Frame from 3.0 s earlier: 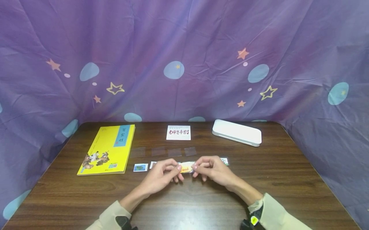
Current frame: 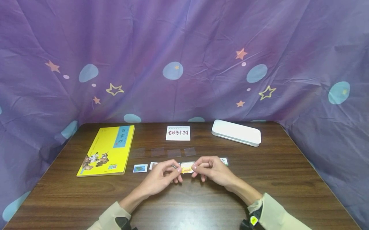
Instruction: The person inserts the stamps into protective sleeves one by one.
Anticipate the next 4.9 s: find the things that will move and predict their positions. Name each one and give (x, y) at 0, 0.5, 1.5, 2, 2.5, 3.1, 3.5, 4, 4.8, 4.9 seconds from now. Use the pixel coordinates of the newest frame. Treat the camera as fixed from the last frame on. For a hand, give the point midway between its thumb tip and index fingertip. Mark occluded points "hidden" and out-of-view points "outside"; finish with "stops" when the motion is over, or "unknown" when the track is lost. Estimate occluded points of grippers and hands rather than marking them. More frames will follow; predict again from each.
orange and yellow stamp: (186, 169) (187, 168) (187, 170) (188, 171) (188, 172) (193, 161) (198, 157) (203, 163) stops
clear plastic sleeve: (187, 168) (188, 168) (188, 170) (188, 171) (188, 172) (194, 161) (199, 157) (203, 163) stops
left hand: (188, 170) (188, 170) (189, 172) (189, 172) (189, 174) (193, 168) (197, 164) stops

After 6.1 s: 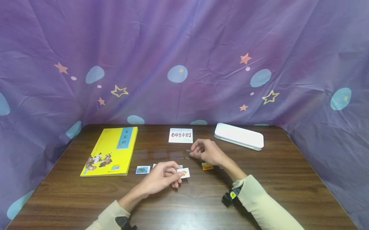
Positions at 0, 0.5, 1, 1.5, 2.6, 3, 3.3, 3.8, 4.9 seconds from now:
clear plastic sleeve: (191, 151) (192, 162) (192, 175) (192, 175) (192, 175) (193, 176) (193, 176) (193, 178) (192, 179)
left hand: (188, 173) (188, 172) (185, 174) (185, 173) (187, 176) (187, 176) (188, 178) (189, 180) (190, 182)
right hand: (196, 152) (196, 166) (198, 175) (199, 175) (198, 175) (198, 175) (198, 176) (196, 177) (194, 177)

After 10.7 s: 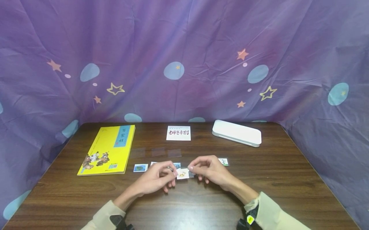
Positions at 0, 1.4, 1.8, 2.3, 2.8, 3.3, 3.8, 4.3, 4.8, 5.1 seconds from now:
white stamp with orange figure: (183, 174) (183, 172) (184, 173) (185, 172) (185, 172) (185, 173) (185, 174) (185, 177) (190, 162) (188, 162)
clear plastic sleeve: (186, 173) (185, 172) (185, 173) (185, 172) (186, 172) (185, 173) (185, 174) (185, 177) (191, 162) (189, 162)
left hand: (183, 174) (184, 172) (184, 173) (184, 173) (184, 174) (184, 174) (185, 175) (186, 177) (180, 163) (178, 164)
right hand: (194, 167) (188, 171) (188, 173) (187, 172) (188, 173) (187, 174) (187, 175) (192, 172) (197, 159) (195, 159)

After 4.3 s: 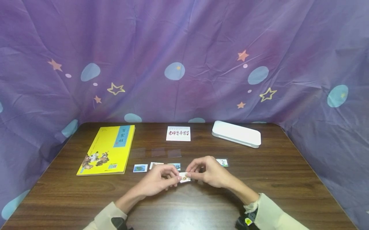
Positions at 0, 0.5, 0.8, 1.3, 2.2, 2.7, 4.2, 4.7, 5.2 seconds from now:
white stamp with orange figure: (184, 177) (190, 162) (188, 162) stops
clear plastic sleeve: (185, 177) (190, 162) (189, 162) stops
clear plastic sleeve: (174, 153) (174, 153) (174, 153) (174, 153) (174, 153) (174, 153) (188, 166) (191, 175) (191, 174)
left hand: (186, 178) (180, 163) (178, 165) (178, 165) (179, 163) (177, 160) (180, 170) stops
right hand: (192, 173) (197, 160) (194, 159) (196, 161) (193, 156) (181, 150) (193, 165) (198, 173) (198, 173)

